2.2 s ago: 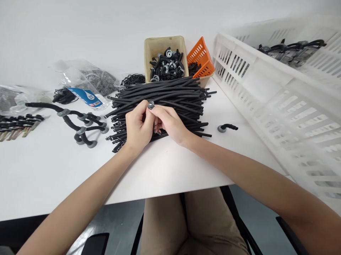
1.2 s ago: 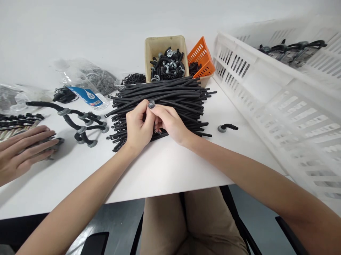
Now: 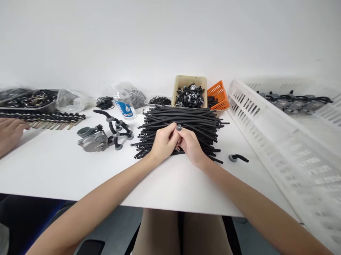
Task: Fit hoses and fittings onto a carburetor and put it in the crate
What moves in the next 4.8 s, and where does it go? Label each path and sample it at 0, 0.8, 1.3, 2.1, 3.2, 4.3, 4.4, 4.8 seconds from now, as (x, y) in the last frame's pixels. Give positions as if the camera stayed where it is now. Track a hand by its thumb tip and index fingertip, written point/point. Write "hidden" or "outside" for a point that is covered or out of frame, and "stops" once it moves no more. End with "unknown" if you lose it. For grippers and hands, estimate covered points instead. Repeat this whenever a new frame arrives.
grey metal carburetor: (93, 140) (93, 140) (89, 140) (180, 173) (192, 171) (191, 166) stops
grey cap fitting with short curved black tube: (238, 157) (238, 157) (238, 157) (238, 157) (241, 154) (210, 149) stops
left hand: (180, 128)/(174, 139) (112, 140)/(112, 144) (99, 145)/(88, 129) (184, 196)/(186, 178) (193, 181)/(202, 177) (193, 176)/(202, 175) (192, 176)/(202, 175) (192, 176)/(199, 166)
right hand: (176, 127)/(179, 139) (169, 134)/(176, 146) (167, 137)/(175, 146) (175, 127)/(180, 137) (240, 154)/(235, 153) (205, 147)/(207, 139) (205, 148)/(204, 138) (204, 152)/(208, 130)

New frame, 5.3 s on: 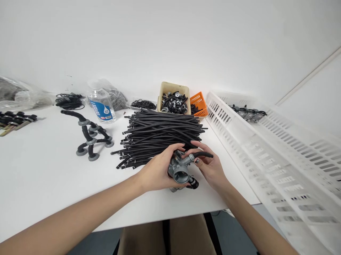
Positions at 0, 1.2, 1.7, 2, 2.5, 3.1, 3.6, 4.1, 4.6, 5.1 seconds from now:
right hand: (193, 158)/(191, 144) (195, 160)/(188, 153) (195, 161)/(189, 154) (195, 162)/(192, 155) (195, 163)/(193, 157) (196, 163)/(194, 155) (198, 164)/(198, 163) (198, 164)/(194, 158) (195, 165)/(192, 159) (194, 165)/(190, 160)

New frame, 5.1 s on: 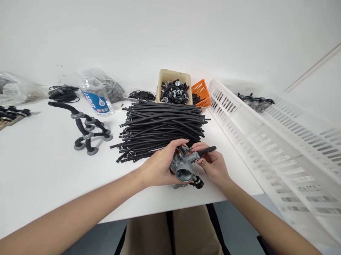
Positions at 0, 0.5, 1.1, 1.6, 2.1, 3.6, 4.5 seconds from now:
grey metal carburetor: (183, 166) (185, 167) (175, 154) (176, 157) (180, 158) (181, 161) (159, 128)
grey cap fitting with short curved black tube: (203, 152) (207, 151) (190, 135) (181, 128) (185, 127) (189, 134) (150, 95)
long black rubber hose: hidden hidden hidden hidden hidden (204, 90) (233, 100)
left hand: (190, 183)/(187, 141) (189, 183)/(189, 142) (166, 134)/(175, 139) (163, 128)/(184, 145) (168, 149)/(187, 148) (180, 159)/(185, 144) (151, 119)/(160, 117)
right hand: (197, 158)/(192, 153) (198, 157)/(197, 153) (169, 131)/(184, 138) (180, 128)/(174, 133) (184, 127)/(175, 134) (212, 98)/(215, 89) (243, 89)/(227, 99)

